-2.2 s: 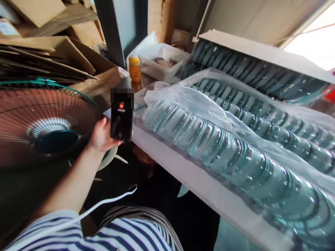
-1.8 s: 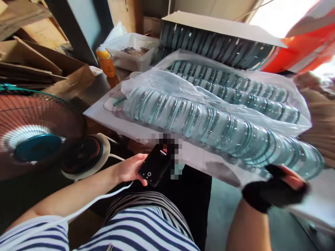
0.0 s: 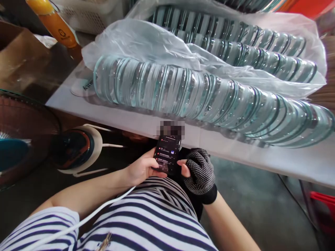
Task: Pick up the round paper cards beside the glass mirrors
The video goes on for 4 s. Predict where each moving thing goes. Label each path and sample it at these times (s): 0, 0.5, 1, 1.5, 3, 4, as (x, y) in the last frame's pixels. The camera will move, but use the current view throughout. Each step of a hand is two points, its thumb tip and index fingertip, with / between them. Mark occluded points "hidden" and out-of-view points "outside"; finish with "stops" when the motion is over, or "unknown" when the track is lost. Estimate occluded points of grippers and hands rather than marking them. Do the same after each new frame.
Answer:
left hand: (160, 167)/(169, 151) (158, 166)/(167, 151) (158, 160)/(167, 151) stops
right hand: (183, 164)/(178, 164) (180, 167)/(174, 160) (179, 155)/(177, 144) (178, 156)/(175, 148) (173, 165)/(169, 151) (176, 167)/(175, 159)

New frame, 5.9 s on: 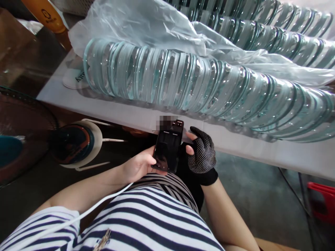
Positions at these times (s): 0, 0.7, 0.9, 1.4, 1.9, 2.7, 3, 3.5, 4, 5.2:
right hand: (186, 145)/(186, 133) (191, 144)/(183, 133) (191, 144)/(183, 133) (190, 144)/(182, 134) (189, 144)/(182, 134) (189, 144)/(183, 134) (189, 146)/(183, 135) (182, 151)/(176, 145) (186, 153)/(179, 145) (188, 146)/(179, 137)

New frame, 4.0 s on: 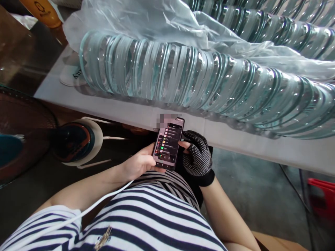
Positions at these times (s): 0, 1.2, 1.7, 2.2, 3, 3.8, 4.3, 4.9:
right hand: (186, 150)/(180, 142) (189, 144)/(180, 134) (190, 147)/(185, 132) (180, 155)/(177, 150) (188, 161)/(179, 149) (184, 182)/(175, 169) (177, 178)/(171, 168) (178, 176)/(171, 166)

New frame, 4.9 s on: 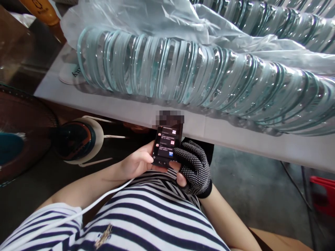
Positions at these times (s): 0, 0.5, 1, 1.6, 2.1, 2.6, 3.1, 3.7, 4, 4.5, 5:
right hand: (177, 174)/(171, 164) (178, 174)/(172, 164) (184, 172)/(176, 162) (178, 179)/(170, 167) (176, 177)/(171, 168) (178, 178)/(171, 169) (177, 175)/(171, 165) (185, 142)/(181, 131) (182, 132)/(180, 120) stops

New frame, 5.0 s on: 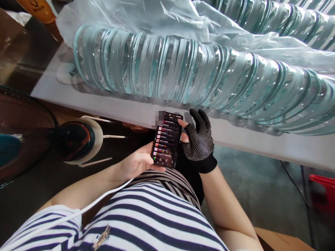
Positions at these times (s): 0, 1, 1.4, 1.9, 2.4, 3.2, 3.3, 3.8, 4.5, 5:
right hand: (181, 134)/(180, 120) (181, 141)/(176, 132) (175, 150)/(172, 140) (176, 148)/(172, 137) (178, 146)/(176, 135) (179, 144)/(176, 134) (179, 145)/(176, 134) (181, 145)/(176, 137) stops

